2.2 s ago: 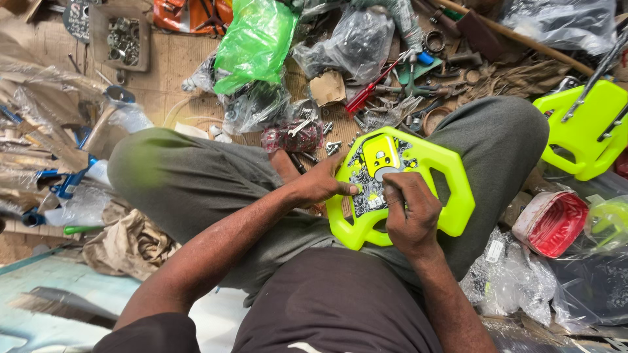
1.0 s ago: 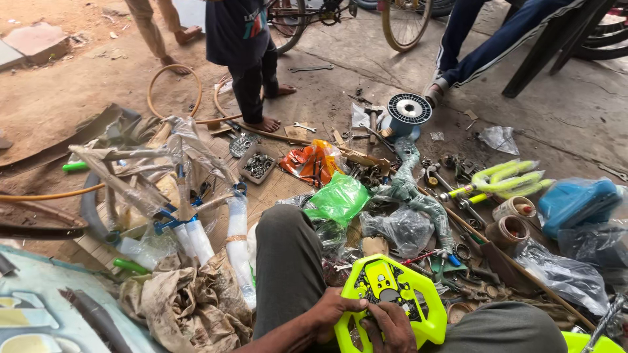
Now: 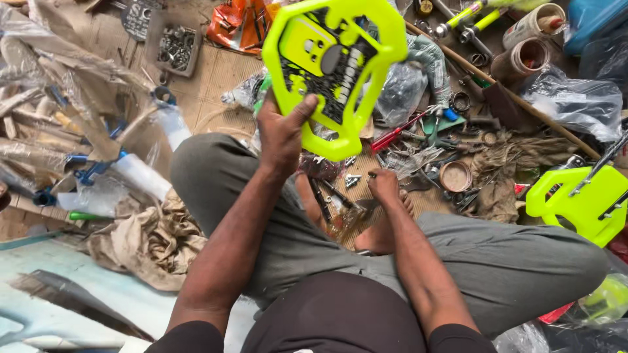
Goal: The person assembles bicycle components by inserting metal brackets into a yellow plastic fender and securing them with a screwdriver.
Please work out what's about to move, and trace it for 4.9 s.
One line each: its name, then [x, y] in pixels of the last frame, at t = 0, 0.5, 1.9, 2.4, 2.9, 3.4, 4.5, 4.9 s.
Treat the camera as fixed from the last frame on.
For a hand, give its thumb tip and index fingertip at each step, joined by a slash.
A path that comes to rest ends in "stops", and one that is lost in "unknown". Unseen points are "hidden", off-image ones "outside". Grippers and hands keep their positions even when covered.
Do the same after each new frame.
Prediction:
neon yellow plastic backrest with black cartoon sticker: [332, 71] [376, 107] [373, 105] [474, 146] [536, 186] [486, 183] [432, 174] [428, 163]
left hand: [313, 98]/[303, 83] [337, 128]/[333, 109] [343, 122]/[338, 109] [418, 153]/[410, 127] [386, 256]/[379, 207] [379, 251]/[392, 213] [293, 256]/[301, 251] [303, 270]/[307, 254]
right hand: [369, 177]/[368, 171] [363, 200]/[363, 195] [367, 199]/[368, 191] [481, 185]/[482, 167] [548, 233]/[542, 220] [473, 206]/[485, 201] [403, 205]/[412, 194] [397, 196]/[407, 183]

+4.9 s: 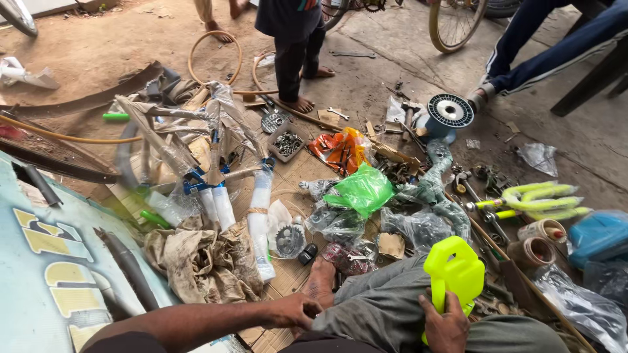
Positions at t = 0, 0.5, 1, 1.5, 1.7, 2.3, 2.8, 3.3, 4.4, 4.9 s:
neon yellow plastic backrest with black cartoon sticker: [454, 277] [452, 281] [467, 284] [578, 292] [615, 315] [591, 295] [574, 280] [535, 262] [519, 252] [386, 292]
black mobile phone: hidden hidden [227, 246] hidden hidden hidden hidden [295, 143] [304, 199] [407, 307]
left hand: [316, 331]/[322, 322] [312, 337]/[331, 315] [226, 246]/[225, 257] [265, 195]/[265, 203] [255, 177]/[256, 184] [174, 190]/[161, 186] [233, 163]/[221, 159] [305, 159]/[301, 145] [308, 206]/[308, 204] [395, 301]/[411, 286]
right hand: [422, 297]/[432, 291] [422, 305]/[433, 300] [434, 306]/[446, 302] [587, 301]/[595, 295] [618, 319]/outside [532, 225]/[537, 225] [559, 283]/[579, 278] [536, 261]/[541, 252] [510, 250]/[511, 237] [390, 335]/[401, 309]

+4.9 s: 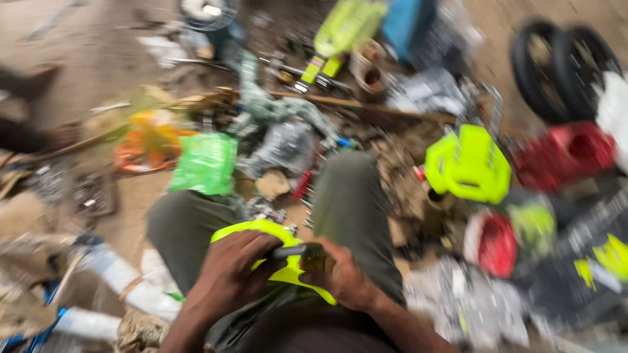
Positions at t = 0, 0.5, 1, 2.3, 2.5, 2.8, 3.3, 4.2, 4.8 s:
neon yellow plastic backrest with black cartoon sticker: [270, 253] [269, 255] [271, 251] [226, 156] [242, 136] [246, 131] [304, 169] [341, 249] [340, 248]
black mobile phone: [292, 252] [365, 222] hidden hidden hidden hidden hidden hidden hidden
small silver bolt: hidden hidden hidden [323, 231] [327, 225] [336, 211] [365, 166] [382, 234] [365, 246]
left hand: [277, 265]/[277, 241] [260, 251]/[250, 214] [262, 292]/[264, 258] [195, 157]/[200, 159] [202, 152]/[213, 159] [202, 156]/[215, 165] [262, 178]/[268, 185] [319, 224]/[323, 214] [318, 227]/[323, 215]
right hand: [300, 287]/[294, 249] [372, 240]/[375, 228] [475, 299]/[479, 296] [326, 232]/[328, 229] [323, 232]/[327, 230] [333, 175]/[337, 169] [366, 166]/[373, 160] [387, 237]/[386, 227] [371, 248]/[366, 240]

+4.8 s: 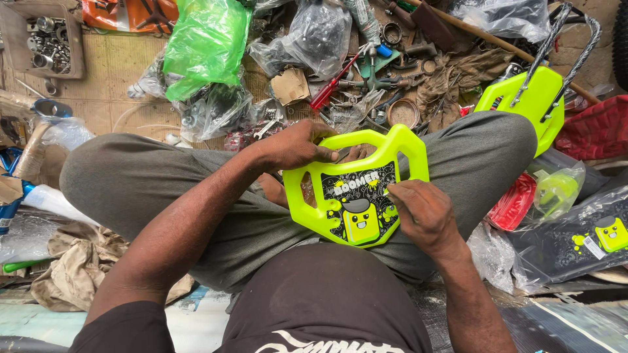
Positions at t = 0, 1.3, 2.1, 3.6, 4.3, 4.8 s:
neon yellow plastic backrest with black cartoon sticker: [355, 186] [340, 112] [276, 42] [279, 32] stops
left hand: [336, 158]/[341, 143] [285, 75]/[281, 50] [260, 69]/[252, 57] [238, 38]/[242, 30] [246, 40]/[246, 37] [247, 39]/[248, 38]
right hand: [394, 195]/[393, 186] [378, 124]/[424, 52] [326, 95]/[327, 82] [312, 164]/[310, 159] stops

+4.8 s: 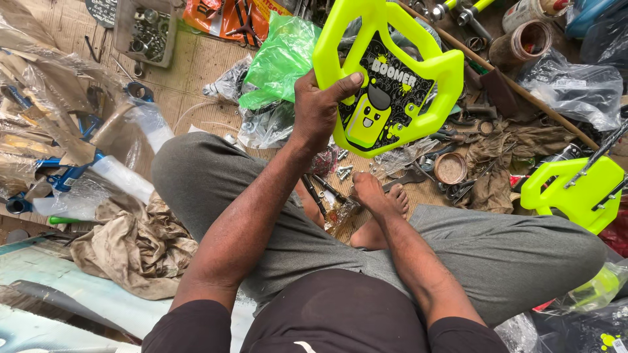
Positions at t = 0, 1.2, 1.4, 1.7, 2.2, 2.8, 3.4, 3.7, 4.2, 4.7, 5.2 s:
neon yellow plastic backrest with black cartoon sticker: [387, 76] [382, 80] [383, 73] [379, 75] [399, 98] [396, 197] [400, 212] [399, 212] [404, 143] [358, 74] [361, 69]
small silver bolt: hidden hidden hidden [376, 158] [555, 113] [411, 173] [411, 192] [412, 188] hidden hidden hidden
left hand: [358, 78]/[355, 74] [356, 77]/[354, 72] [354, 73]/[353, 67] [348, 67]/[350, 64] [363, 77]/[367, 88] [410, 160]/[403, 170] [416, 182]/[409, 187] [414, 178]/[407, 184] [395, 139]/[390, 125] [335, 62]/[332, 62] [342, 64]/[339, 66]
right hand: [357, 186]/[358, 182] [361, 184]/[358, 181] [361, 178]/[361, 177] [380, 163]/[380, 152] [554, 119]/[562, 115] [416, 175]/[420, 167] [411, 203]/[413, 195] [417, 193]/[416, 187] [449, 151]/[452, 152] [371, 182]/[369, 180] [366, 182]/[367, 178]

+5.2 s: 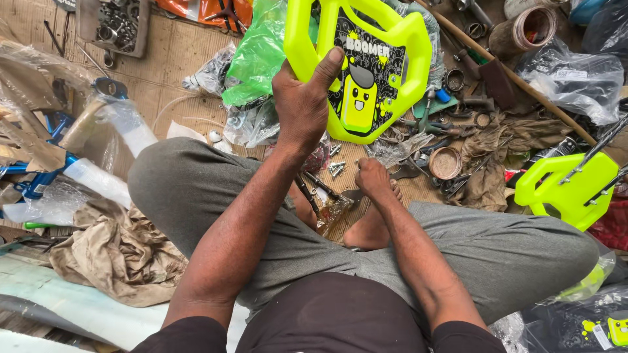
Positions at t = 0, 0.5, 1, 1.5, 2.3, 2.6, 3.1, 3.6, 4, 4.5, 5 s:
neon yellow plastic backrest with black cartoon sticker: [359, 61] [360, 63] [372, 70] [408, 86] [383, 83] [392, 91] [396, 90] [396, 94] [402, 102] [418, 93] [417, 94]
small silver bolt: hidden [360, 167] [373, 153] [402, 119] [355, 114] [363, 123] hidden hidden hidden hidden hidden
left hand: [337, 55]/[333, 56] [338, 55]/[333, 55] [332, 54]/[338, 61] [368, 72]/[369, 84] [357, 73]/[355, 75] [374, 86]/[361, 85] [364, 89]/[362, 78] [373, 102]/[375, 83] [361, 89]/[368, 79] [355, 100]/[363, 72] [361, 94]/[356, 69]
right hand: [361, 171]/[362, 167] [357, 169]/[359, 162] [406, 138]/[406, 132] [419, 126]/[427, 115] [359, 121]/[366, 116] [370, 126]/[372, 121] [357, 126]/[374, 108] [386, 121]/[425, 71] [456, 114]/[481, 97] [462, 124]/[480, 108] [456, 126]/[482, 115]

